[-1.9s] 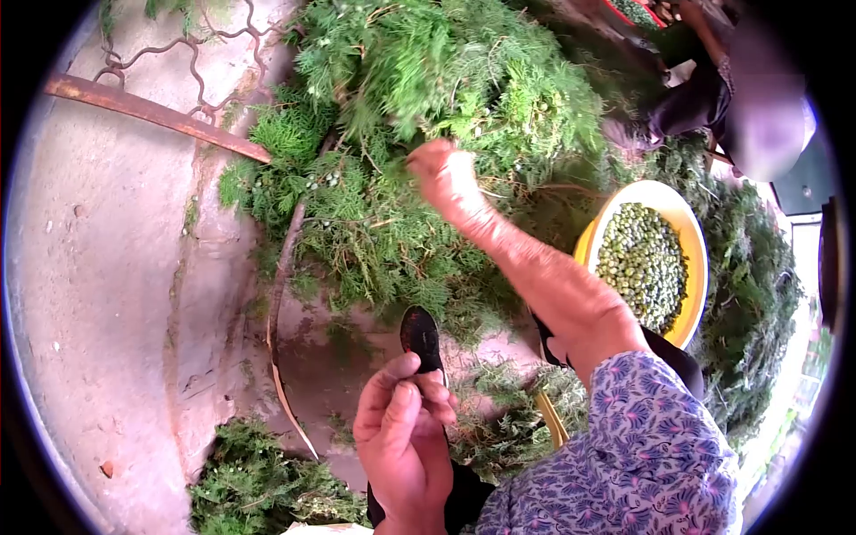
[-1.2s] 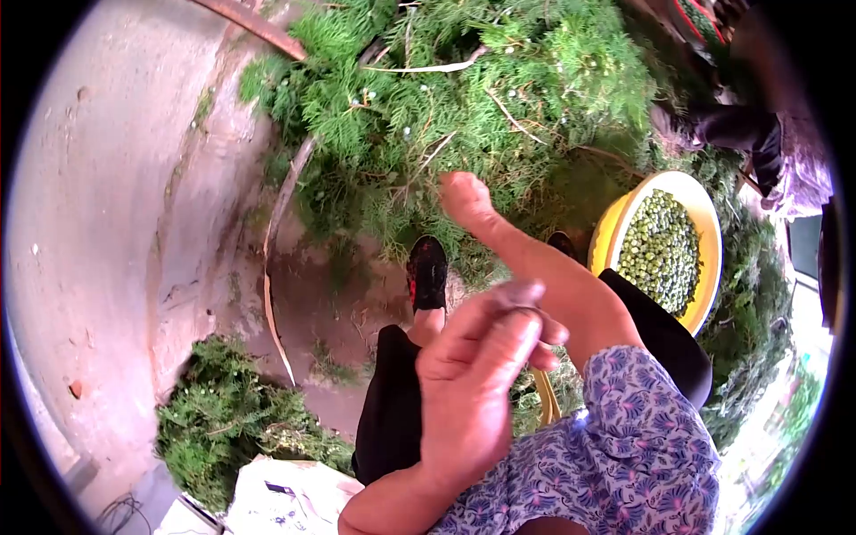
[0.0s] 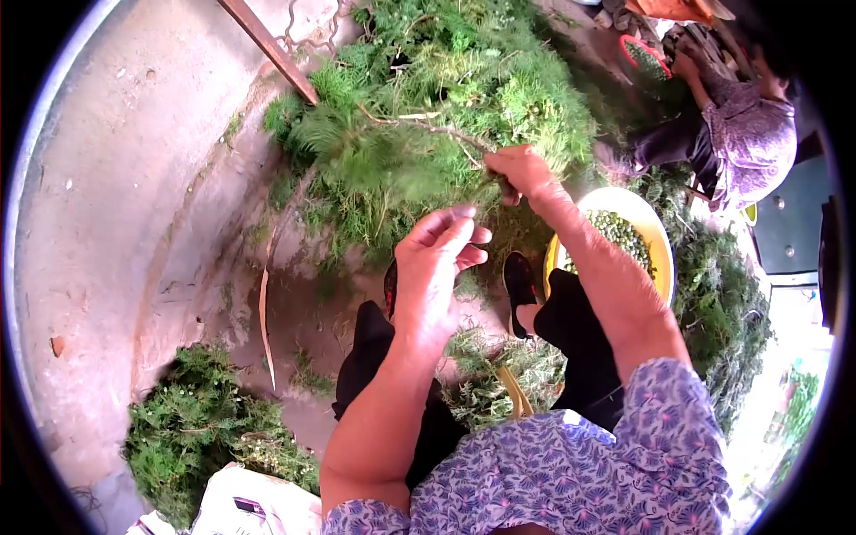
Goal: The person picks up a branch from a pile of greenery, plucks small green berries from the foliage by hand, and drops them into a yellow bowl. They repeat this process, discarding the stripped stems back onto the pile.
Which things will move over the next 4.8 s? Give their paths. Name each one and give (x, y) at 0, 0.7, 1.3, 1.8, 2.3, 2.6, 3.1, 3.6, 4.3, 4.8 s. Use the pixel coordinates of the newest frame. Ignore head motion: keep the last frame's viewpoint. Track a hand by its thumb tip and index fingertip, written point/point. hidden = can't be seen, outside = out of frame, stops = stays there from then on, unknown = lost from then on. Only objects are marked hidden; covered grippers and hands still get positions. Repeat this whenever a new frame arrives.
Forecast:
forked cypress branch with green berries: (395, 147) (506, 168) (508, 417) (501, 405) (494, 386) (511, 394) (541, 390) (542, 397) (552, 394) (549, 401)
left hand: (464, 220)/(472, 211) (440, 268)/(441, 234) (431, 444)/(453, 424) (465, 451)/(475, 441) (539, 512)/(529, 498) (554, 376)/(539, 349) (564, 360)/(558, 354) (566, 377)/(563, 373) (549, 387)/(552, 377) (563, 388)/(560, 371)
right hand: (488, 159)/(489, 172) (546, 285)/(554, 297) (519, 506)/(519, 487) (550, 419)/(546, 393) (545, 358)/(535, 345) (547, 367)/(538, 370) (578, 383)/(595, 352) (579, 367)/(573, 361) (614, 327)/(599, 330) (596, 381)/(589, 352)

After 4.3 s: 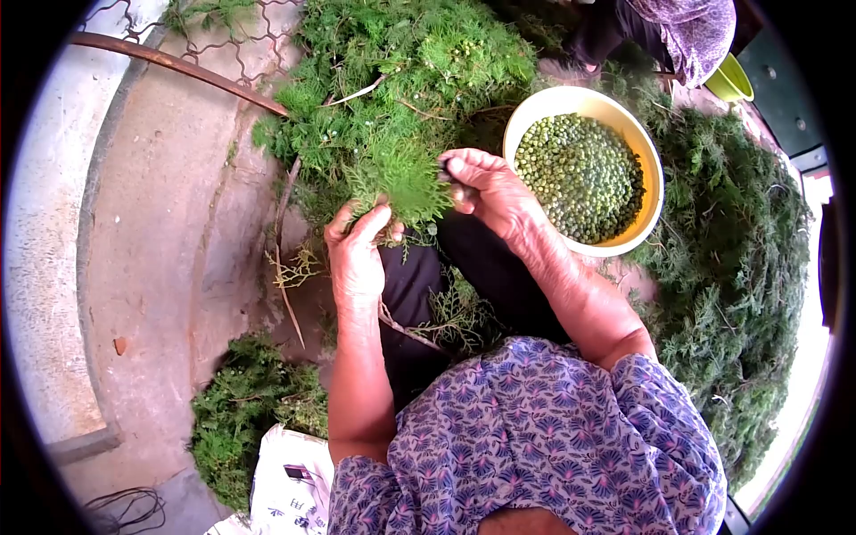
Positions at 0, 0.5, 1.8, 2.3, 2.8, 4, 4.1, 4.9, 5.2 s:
forked cypress branch with green berries: (391, 217) (386, 222) (373, 233) (380, 231) (374, 241) (380, 236) (384, 230) (408, 226) (409, 225)
left hand: (380, 208)/(377, 198) (399, 209)/(403, 202) (375, 189)/(370, 194) (373, 188)/(372, 191) (316, 197)/(322, 184) (406, 223)/(410, 192) (422, 212)/(418, 182) (447, 210)/(441, 204) (452, 208)/(446, 200)
right hand: (457, 156)/(446, 165) (418, 192)/(404, 171) (392, 230)/(400, 233) (424, 223)/(421, 223) (639, 146)/(631, 140) (438, 196)/(428, 185) (442, 193)/(432, 184) (457, 199)/(448, 186) (458, 195)/(452, 186)

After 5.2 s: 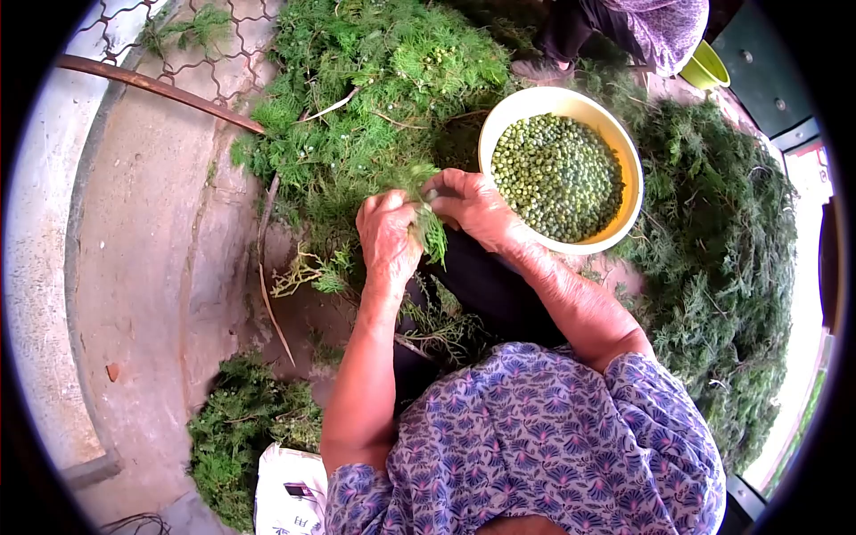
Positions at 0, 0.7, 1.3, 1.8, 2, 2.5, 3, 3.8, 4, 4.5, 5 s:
forked cypress branch with green berries: (385, 238) (401, 236) (387, 251) (392, 253) (402, 247) (430, 253) (419, 266) (414, 263) (412, 267) (413, 262) (400, 249)
left hand: (427, 217)/(420, 210) (414, 208)/(413, 181) (372, 195)/(379, 192) (415, 215)/(421, 193) (427, 217)/(432, 206) (443, 270)/(452, 265) (461, 241)/(448, 238) (456, 242)/(444, 235) (448, 248)/(438, 242) (426, 243)/(425, 235) (411, 199)/(397, 189)
right hand: (433, 204)/(425, 195) (460, 188)/(451, 171) (463, 164)/(460, 156) (428, 211)/(428, 198) (451, 196)/(449, 195) (579, 152)/(570, 147) (460, 226)/(457, 213) (457, 225)/(455, 211) (454, 227)/(450, 216) (489, 163)/(485, 149) (423, 192)/(425, 176)

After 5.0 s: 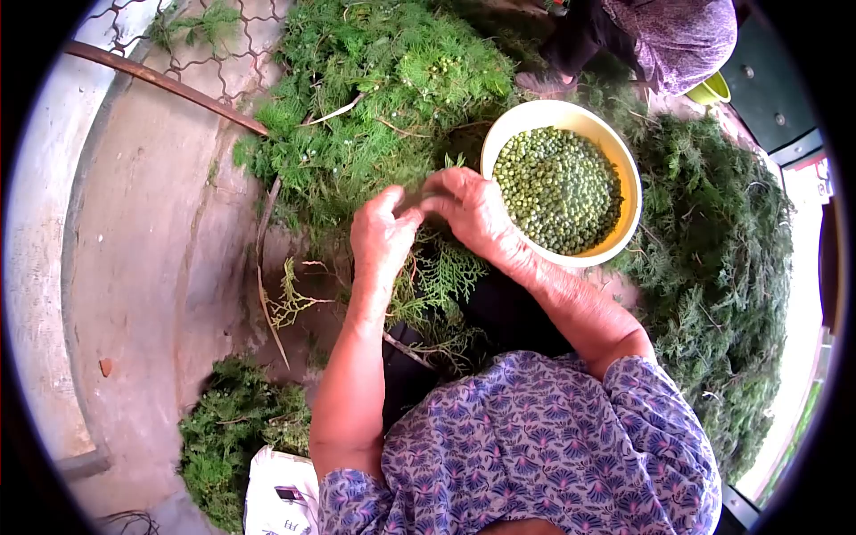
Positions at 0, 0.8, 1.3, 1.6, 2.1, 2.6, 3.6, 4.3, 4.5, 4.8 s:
forked cypress branch with green berries: (405, 257) (408, 253) (406, 254) (404, 253) (406, 251) (409, 258) (409, 263) (418, 246) (419, 246) (424, 250)
left hand: (418, 208)/(404, 197) (423, 211)/(426, 220) (418, 211)/(422, 220) (423, 218)/(429, 220) (409, 217)/(427, 214) (410, 213)/(425, 219) (390, 206)/(406, 212) (379, 192)/(386, 190) (401, 207)/(410, 196) (455, 207)/(448, 201)
right hand: (430, 201)/(432, 185) (421, 196)/(406, 174) (467, 138)/(458, 132) (413, 185)/(407, 184) (451, 152)/(442, 151) (414, 207)/(403, 193) (506, 157)/(502, 152) (451, 188)/(448, 181) (466, 187)/(464, 175) (469, 190)/(470, 179)

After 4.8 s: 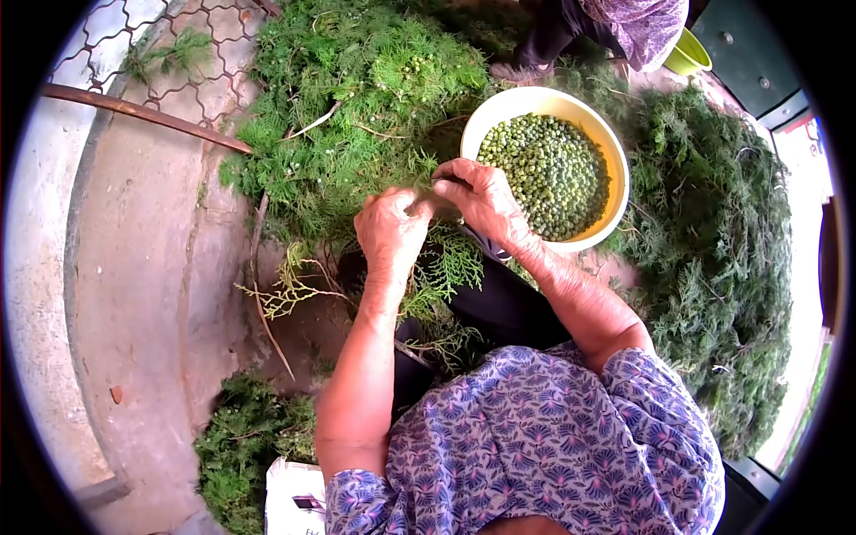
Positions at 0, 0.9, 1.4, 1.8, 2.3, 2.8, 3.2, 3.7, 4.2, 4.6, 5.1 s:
forked cypress branch with green berries: (401, 251) (411, 258) (412, 258) (416, 256) (403, 257) (414, 253) (414, 248) (412, 247) (410, 251) (398, 263) (320, 271)
left hand: (428, 206)/(421, 201) (440, 197)/(428, 207) (427, 202)/(429, 202) (421, 207)/(426, 211) (388, 200)/(383, 200) (416, 202)/(405, 183) (443, 211)/(438, 200) (421, 197)/(420, 192) (432, 216)/(429, 211) (400, 202)/(403, 198) (209, 231)/(227, 222)
right hand: (439, 188)/(439, 176) (441, 190)/(441, 186) (439, 187)/(430, 196) (443, 181)/(432, 182) (496, 157)/(494, 147) (450, 207)/(434, 192) (451, 198)/(444, 190) (472, 198)/(470, 193) (438, 205)/(438, 197) (526, 158)/(519, 144) (418, 237)/(405, 225)

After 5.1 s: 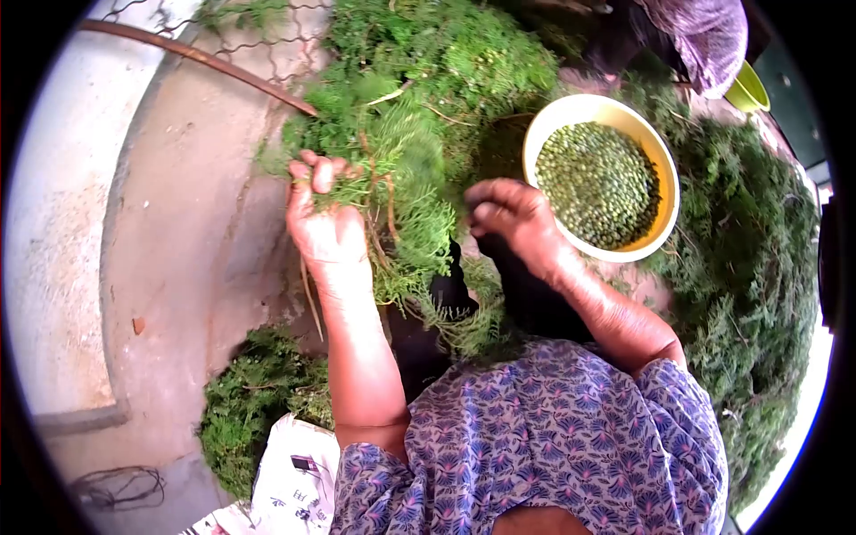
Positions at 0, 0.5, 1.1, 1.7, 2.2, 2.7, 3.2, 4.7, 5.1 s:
forked cypress branch with green berries: (391, 221) (353, 189) (365, 182) (407, 130) (403, 112) (416, 52) (436, 211) (439, 274) (434, 272)
left hand: (290, 164)/(309, 160) (227, 209)/(235, 212) (336, 158)/(306, 135) (373, 102)/(357, 103) (346, 68)/(346, 44) outside (480, 228)/(489, 195) (537, 317)/(546, 303) (488, 279)/(488, 271)
right hand: (484, 209)/(474, 196) (393, 206)/(374, 202) (395, 199)/(387, 207) (432, 156)/(421, 151) (418, 161)/(415, 141) (432, 69)/(432, 53) (477, 328)/(464, 320) (525, 279)/(514, 272) (491, 243)/(489, 234)

